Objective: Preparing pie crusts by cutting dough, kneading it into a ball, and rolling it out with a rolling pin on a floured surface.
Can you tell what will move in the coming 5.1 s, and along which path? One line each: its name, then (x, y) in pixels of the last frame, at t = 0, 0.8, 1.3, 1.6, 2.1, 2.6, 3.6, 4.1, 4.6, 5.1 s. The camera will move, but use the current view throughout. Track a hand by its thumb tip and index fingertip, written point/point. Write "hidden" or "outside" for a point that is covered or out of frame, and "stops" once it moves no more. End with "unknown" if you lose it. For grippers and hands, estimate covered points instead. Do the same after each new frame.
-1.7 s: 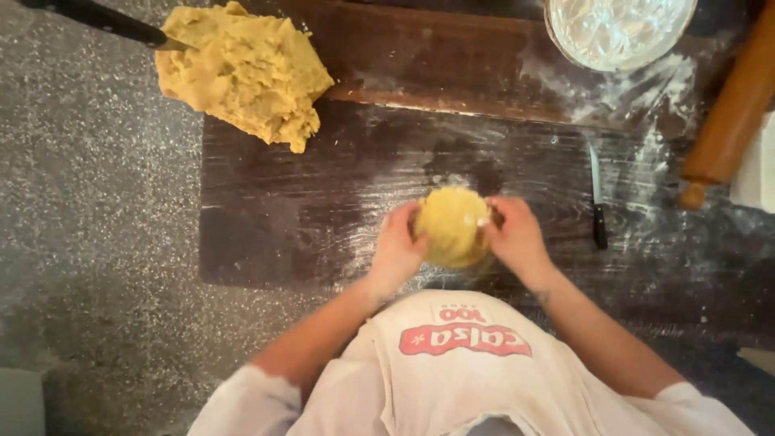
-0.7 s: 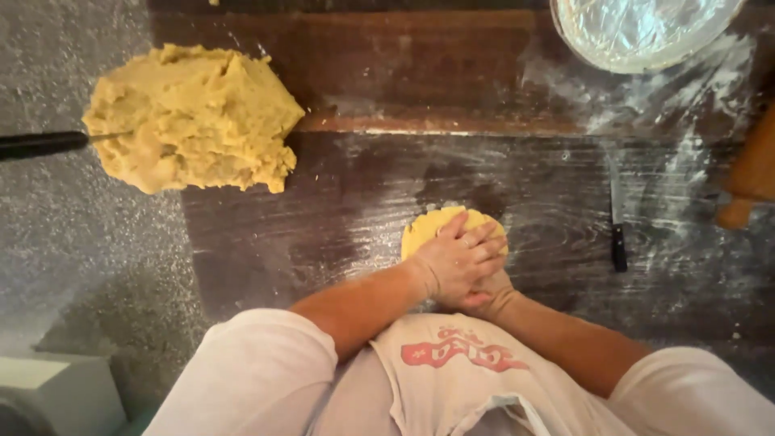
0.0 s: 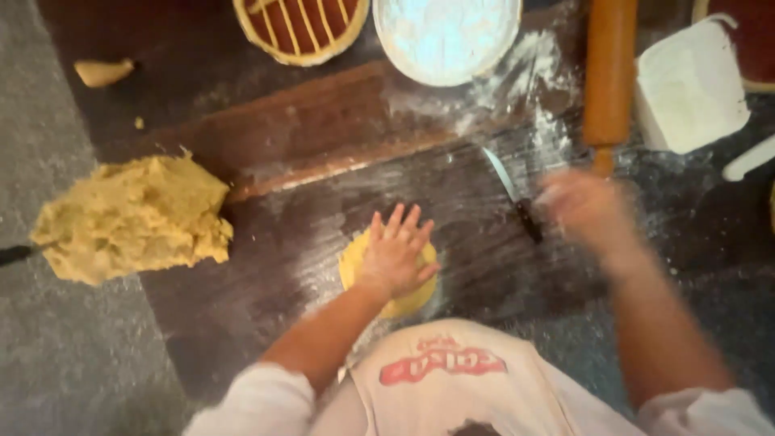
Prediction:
round piece of yellow dough: (387, 271) (395, 255) (395, 251) (399, 261) (398, 260) (395, 261) (394, 263) (366, 267) stops
wooden rolling pin: (610, 61) (610, 61) (610, 61) (610, 61) (610, 61) (610, 61) (568, 138) (546, 178) (327, 309) (352, 280)
left hand: (436, 260)/(431, 216) (441, 247)/(439, 206) (341, 228)/(341, 227) (380, 259)/(367, 254) (370, 271)/(358, 252) (401, 292)/(388, 256) (430, 294)/(430, 247) (358, 279)/(362, 251) (235, 316)/(227, 315) (226, 290)/(237, 297)

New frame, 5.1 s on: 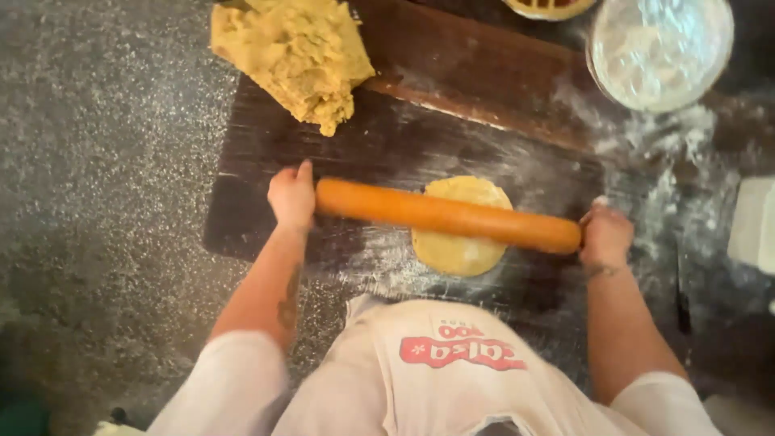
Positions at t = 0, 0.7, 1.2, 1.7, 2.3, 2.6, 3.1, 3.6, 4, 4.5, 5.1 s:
wooden rolling pin: (448, 216) (446, 225) (462, 165) (462, 189) (448, 255) (475, 160) (463, 226) (449, 276) (450, 260) (475, 137) (458, 217)
left hand: (307, 162)/(306, 175) (316, 177)/(314, 186) (318, 125)/(319, 130) (323, 152)/(325, 158) (314, 207)/(310, 225) (326, 120)/(331, 132) (326, 179)/(324, 188) (317, 226)/(317, 231) (317, 216)/(317, 225) (317, 126)/(324, 144) (317, 171)/(320, 176)
right hand: (592, 199)/(583, 215) (583, 235)/(581, 247) (610, 181)/(603, 193) (592, 229)/(596, 225) (582, 276)/(579, 276) (604, 195)/(612, 183) (595, 236)/(591, 247) (579, 292)/(573, 308) (580, 276)/(584, 282) (619, 114)/(623, 134) (594, 212)/(593, 224)

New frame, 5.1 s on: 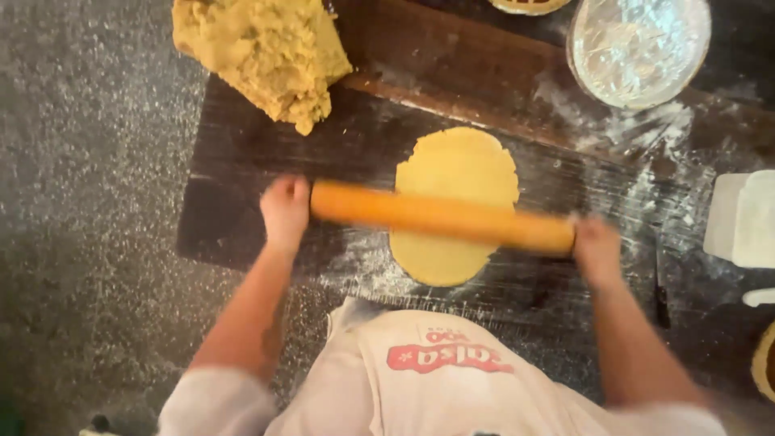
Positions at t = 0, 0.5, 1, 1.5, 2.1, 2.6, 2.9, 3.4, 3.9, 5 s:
round piece of yellow dough: (454, 205) (458, 216) (358, 231) (496, 231) (518, 208) stops
wooden rolling pin: (442, 218) (568, 241) (611, 272) (567, 253) (488, 245) (481, 243) (499, 180) (484, 250) (487, 255) (526, 139)
left hand: (297, 173)/(300, 178) (472, 132)/(469, 127) (301, 237)/(299, 238) (443, 213)/(443, 209) (355, 185)/(356, 189) (356, 177)/(352, 186) (374, 109)/(370, 126) (362, 189)/(355, 205) (362, 197)/(357, 211) (384, 79)/(380, 102)
right hand: (577, 209)/(577, 221) (548, 281)/(582, 247) (584, 312)/(625, 288) (565, 292)/(578, 252) (619, 272)/(608, 281) (608, 260)/(603, 268) (631, 217)/(631, 219) (609, 269)/(604, 292) (613, 278)/(608, 288) (668, 160)/(664, 169)

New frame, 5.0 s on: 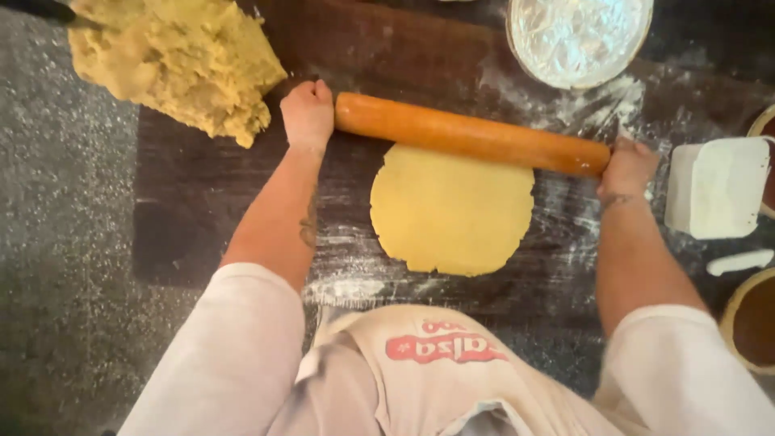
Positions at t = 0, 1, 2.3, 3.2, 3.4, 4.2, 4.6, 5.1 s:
round piece of yellow dough: (452, 201) (452, 201) (452, 201) (452, 201) (452, 201) (455, 208) (449, 212) (414, 221)
wooden rolling pin: (472, 136) (457, 204) (441, 270) (471, 285) (526, 293) (625, 244) stops
left hand: (319, 89)/(319, 113) (310, 156)/(313, 173) (301, 217)/(299, 237) (385, 162)/(379, 174) (538, 162)/(535, 131) (436, 151)/(427, 134) (418, 183)/(409, 175) (373, 248)/(372, 245)
right hand: (619, 143)/(617, 151) (595, 226)/(597, 220) (571, 294)/(571, 287) (556, 371)/(549, 347) (504, 186)/(497, 194) (520, 329)/(519, 320) (497, 265)/(501, 259) (481, 195)/(482, 186)

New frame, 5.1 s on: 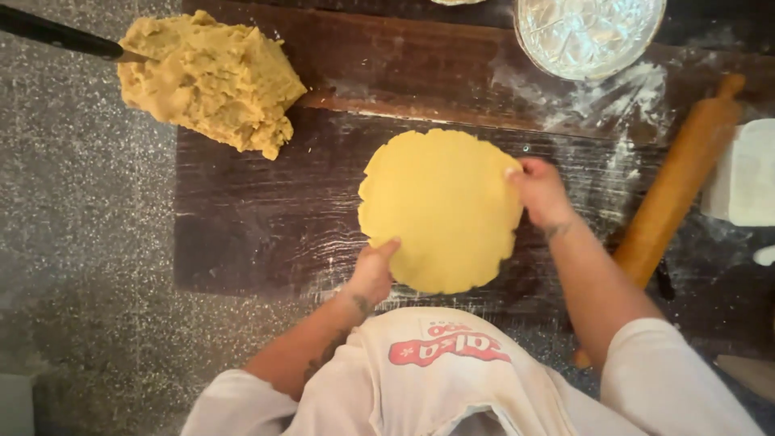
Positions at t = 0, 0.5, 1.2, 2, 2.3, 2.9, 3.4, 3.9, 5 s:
wooden rolling pin: (664, 216) (658, 221) (435, 219) (453, 173) (465, 131) (466, 154) (439, 265) (434, 278) (446, 234)
left hand: (399, 237)/(398, 236) (382, 260)/(381, 254) (296, 173)/(299, 173) (318, 124)/(316, 132) (321, 100)/(320, 103) (325, 107)/(323, 115) (309, 217)/(308, 222) (307, 233)/(307, 240) (310, 189)/(309, 192)
right hand: (506, 180)/(506, 171) (607, 246)/(667, 237) (472, 243)/(474, 210) (590, 184)/(588, 190) (623, 124)/(620, 129) (613, 152)/(614, 156) (574, 273)/(573, 276) (580, 295)/(576, 300) (588, 244)/(582, 253)

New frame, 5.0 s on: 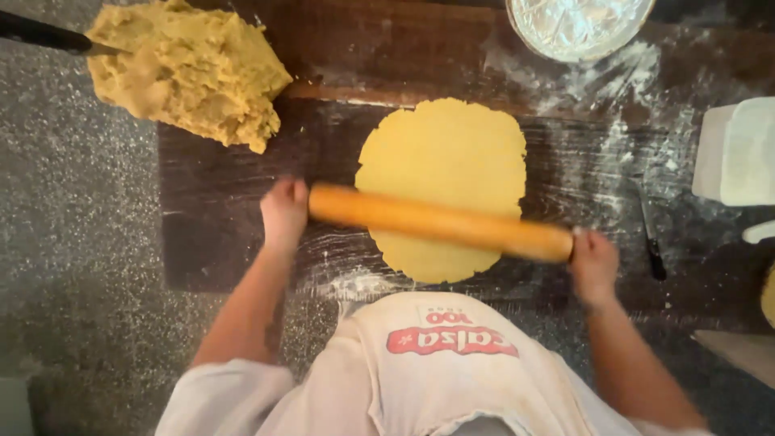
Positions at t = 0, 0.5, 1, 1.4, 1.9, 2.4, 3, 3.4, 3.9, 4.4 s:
round piece of yellow dough: (441, 190) (441, 190) (441, 190) (441, 188) (442, 192) (419, 195) (435, 188) stops
wooden rolling pin: (440, 223) (475, 258) (620, 240) (649, 228) (649, 228) (649, 228) (638, 237) (525, 252) (457, 180) (479, 122)
left hand: (300, 180)/(299, 183) (361, 182)/(354, 156) (432, 223)/(433, 214) (425, 125)/(426, 99) (437, 136)/(432, 126) (361, 207)/(359, 209) (358, 208)/(356, 198) (334, 164)/(337, 156) (318, 125)/(320, 139) (329, 65)/(329, 90)
right hand: (580, 229)/(574, 237) (471, 276)/(490, 229) (588, 226)/(616, 223) (531, 249)/(545, 235) (489, 259)/(492, 247) (492, 224)/(493, 216) (594, 236)/(637, 232) (513, 281)/(543, 236) (579, 184)/(584, 190) (628, 136)/(620, 158)

